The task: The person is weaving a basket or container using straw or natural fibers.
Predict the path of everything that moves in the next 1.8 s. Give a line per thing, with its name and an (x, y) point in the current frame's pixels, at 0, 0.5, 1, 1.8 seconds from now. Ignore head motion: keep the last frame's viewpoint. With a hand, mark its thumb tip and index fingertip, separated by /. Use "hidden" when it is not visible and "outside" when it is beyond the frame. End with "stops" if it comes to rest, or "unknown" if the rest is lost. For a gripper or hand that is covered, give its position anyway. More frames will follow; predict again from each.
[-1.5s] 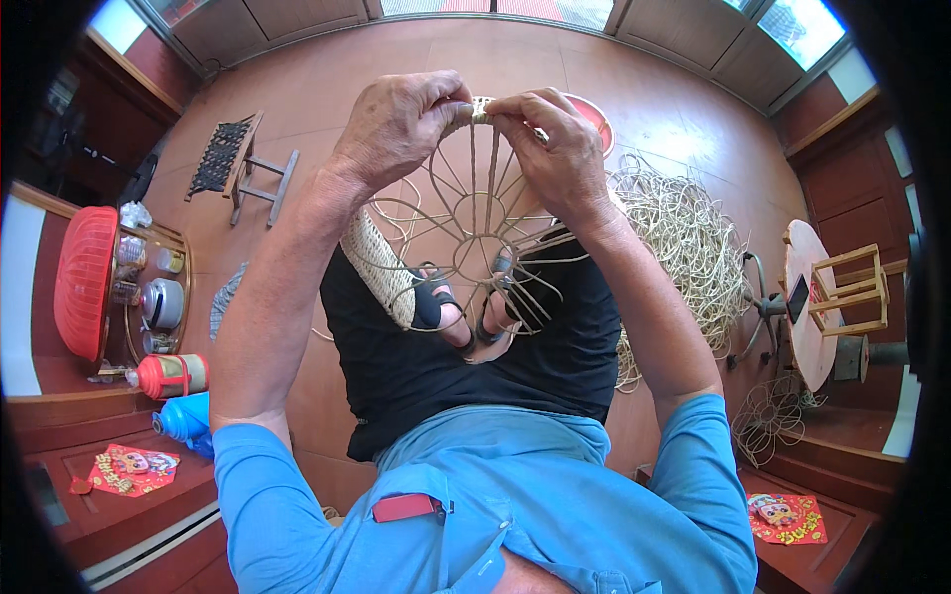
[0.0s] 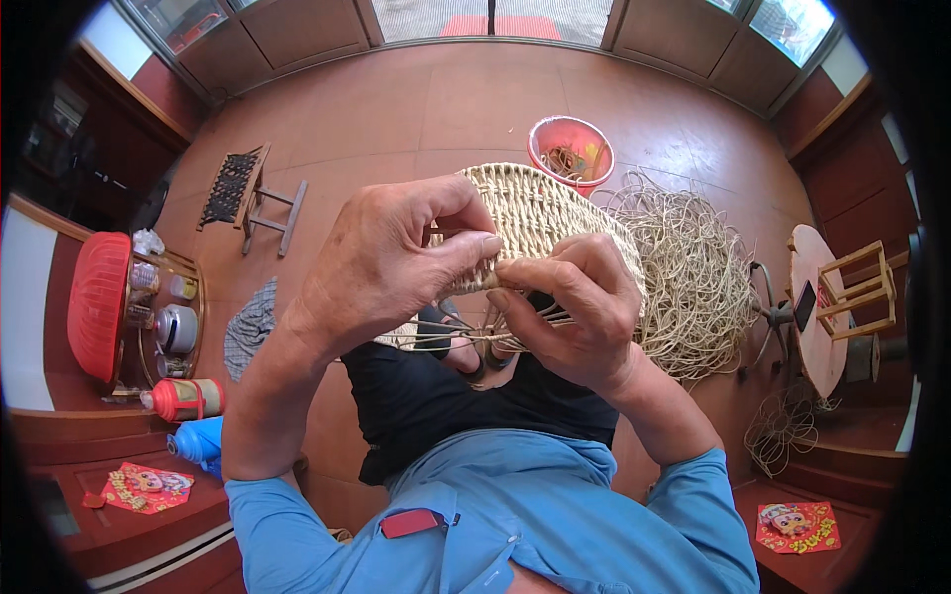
left hand: (485, 244)/(479, 242) (458, 295)/(470, 259) (447, 290)/(487, 258) (443, 292)/(479, 269)

